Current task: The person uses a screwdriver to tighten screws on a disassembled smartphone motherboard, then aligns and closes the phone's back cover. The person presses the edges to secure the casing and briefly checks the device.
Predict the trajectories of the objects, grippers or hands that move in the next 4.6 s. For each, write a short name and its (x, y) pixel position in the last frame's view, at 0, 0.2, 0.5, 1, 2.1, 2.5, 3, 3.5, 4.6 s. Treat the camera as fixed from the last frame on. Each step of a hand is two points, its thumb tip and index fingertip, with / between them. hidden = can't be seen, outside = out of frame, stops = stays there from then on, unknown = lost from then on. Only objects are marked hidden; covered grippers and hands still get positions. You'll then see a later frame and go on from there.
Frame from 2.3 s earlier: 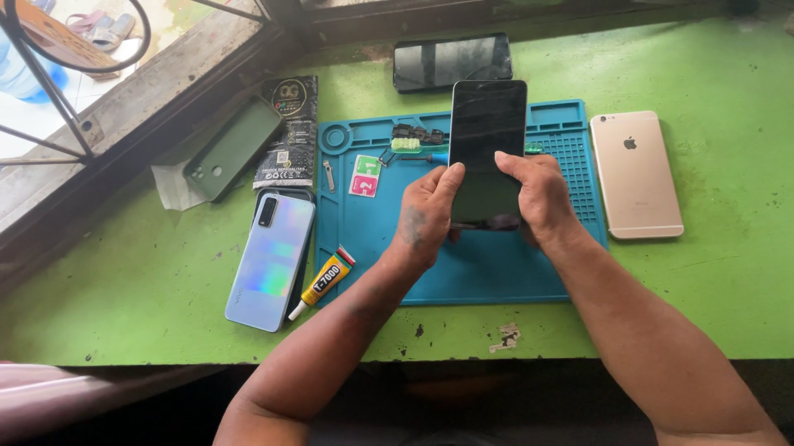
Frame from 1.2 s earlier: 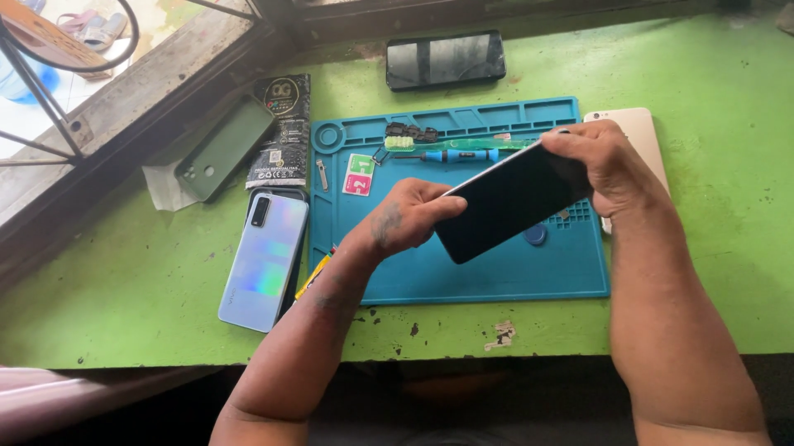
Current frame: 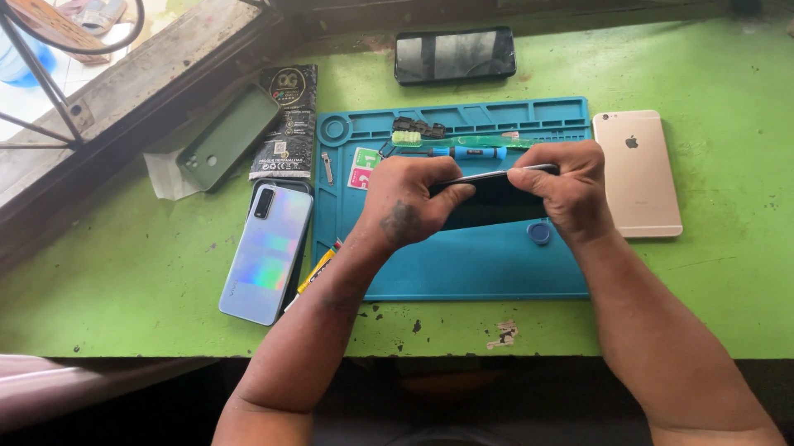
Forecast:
black-screen smartphone with silver edge: (494, 198) (493, 201) (494, 199) (495, 195) (498, 178) (497, 190) (494, 209) (469, 170) (459, 125)
left hand: (469, 186)/(465, 190) (467, 186)/(463, 192) (470, 186)/(476, 181) (475, 186)/(482, 181) (466, 168)/(469, 163) (470, 174)/(470, 179) (479, 172)/(480, 175) (440, 145)/(441, 152) (414, 130)/(416, 132)
right hand: (508, 166)/(509, 174) (507, 169)/(507, 177) (502, 179)/(500, 181) (496, 177)/(494, 181) (533, 157)/(519, 168) (535, 141)/(532, 148) (507, 144)/(510, 172) (492, 168)/(499, 185) (465, 185)/(470, 187)

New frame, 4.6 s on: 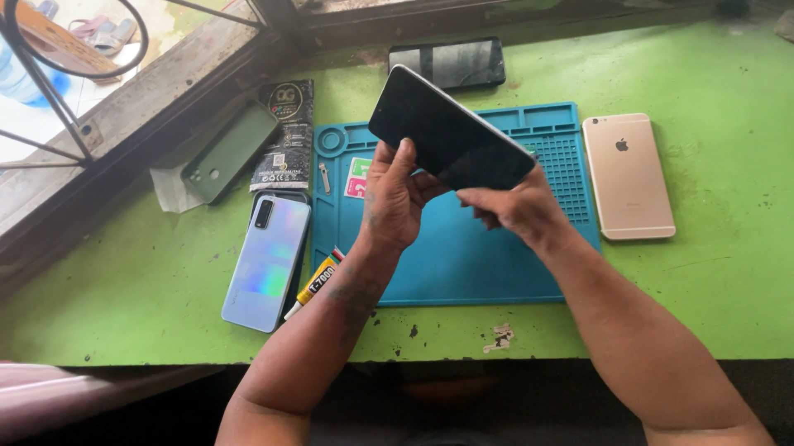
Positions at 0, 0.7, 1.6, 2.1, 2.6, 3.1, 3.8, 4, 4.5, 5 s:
black-screen smartphone with silver edge: (452, 134) (446, 135) (451, 164) (465, 166) (467, 182) (464, 181) (534, 131) (554, 123) (525, 149) (472, 213)
left hand: (407, 140)/(409, 142) (403, 139)/(402, 136) (423, 160)/(401, 160) (446, 174)/(439, 155) (456, 195)/(459, 172) (452, 191)/(454, 171) (382, 130)/(394, 112) (421, 149)/(426, 140) (463, 168)/(463, 147) (436, 158)/(437, 146)
right hand: (459, 193)/(464, 195) (481, 168)/(478, 198) (487, 171)/(482, 155) (489, 167)/(492, 159) (491, 183)/(495, 179) (493, 185)/(490, 176) (548, 130)/(560, 115) (572, 122)/(586, 100) (538, 139)/(551, 114) (473, 193)/(467, 175)

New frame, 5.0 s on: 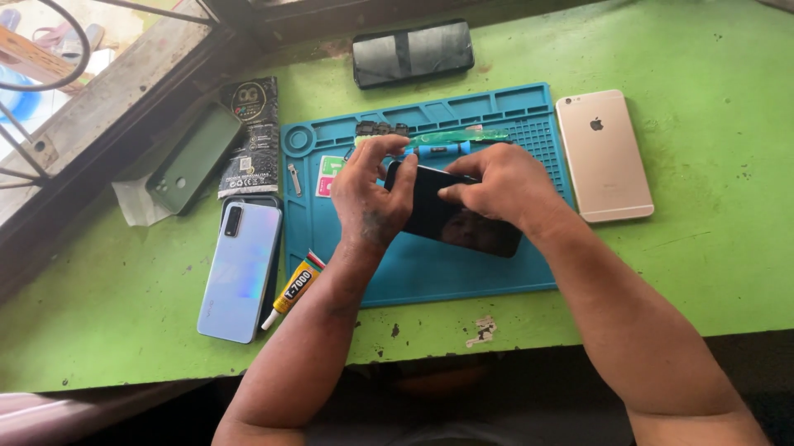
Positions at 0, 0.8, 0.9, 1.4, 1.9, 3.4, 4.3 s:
black-screen smartphone with silver edge: (452, 209) (471, 215) (470, 215) (478, 220) (479, 223) (484, 182) (480, 170)
green toothbrush: (437, 139) (437, 140) (438, 140) (445, 149) (438, 155) (421, 144) (421, 144)
left hand: (409, 156)/(409, 143) (383, 148)/(390, 134) (377, 147)/(386, 128) (413, 157)/(419, 147) (383, 135)/(395, 114) (366, 171)/(361, 123) (345, 140)/(337, 102)
right hand: (451, 189)/(445, 171) (465, 195)/(460, 181) (462, 196)/(456, 186) (469, 193)/(464, 184) (473, 200)/(467, 189) (482, 162)/(492, 143) (483, 149)/(481, 139)

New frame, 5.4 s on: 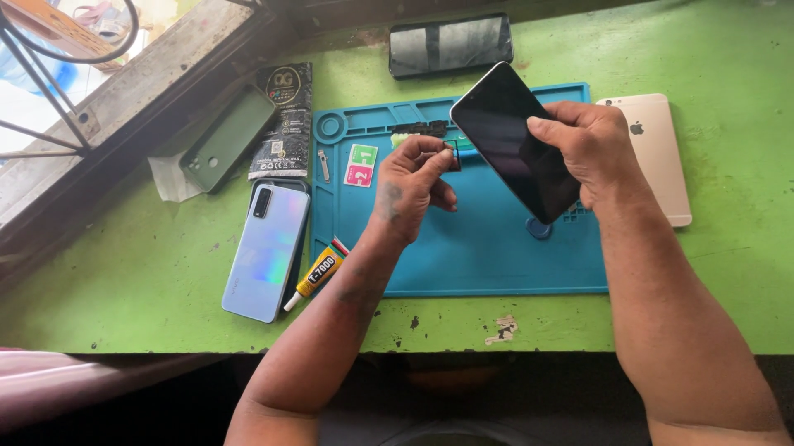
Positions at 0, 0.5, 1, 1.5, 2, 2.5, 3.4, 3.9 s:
black-screen smartphone with silver edge: (519, 142) (521, 145) (526, 139) (525, 143) (520, 146) (518, 148) (504, 149) (501, 151)
small black SIM tray: (452, 155) (455, 145) (460, 144) (462, 145) (459, 147) (461, 148) (444, 144) (441, 143)
left hand: (447, 152)/(449, 149) (450, 155)/(451, 142) (455, 159)/(445, 143) (456, 163)/(450, 153) (455, 159)/(448, 157) (452, 163)/(448, 156) (441, 149)/(429, 143) (440, 145)/(429, 142)
right hand: (532, 120)/(530, 114) (530, 126)/(521, 119) (535, 119)/(532, 111) (536, 120)/(531, 108) (532, 125)/(528, 107) (526, 125)/(528, 111) (511, 132)/(511, 128) (511, 135)/(511, 126)

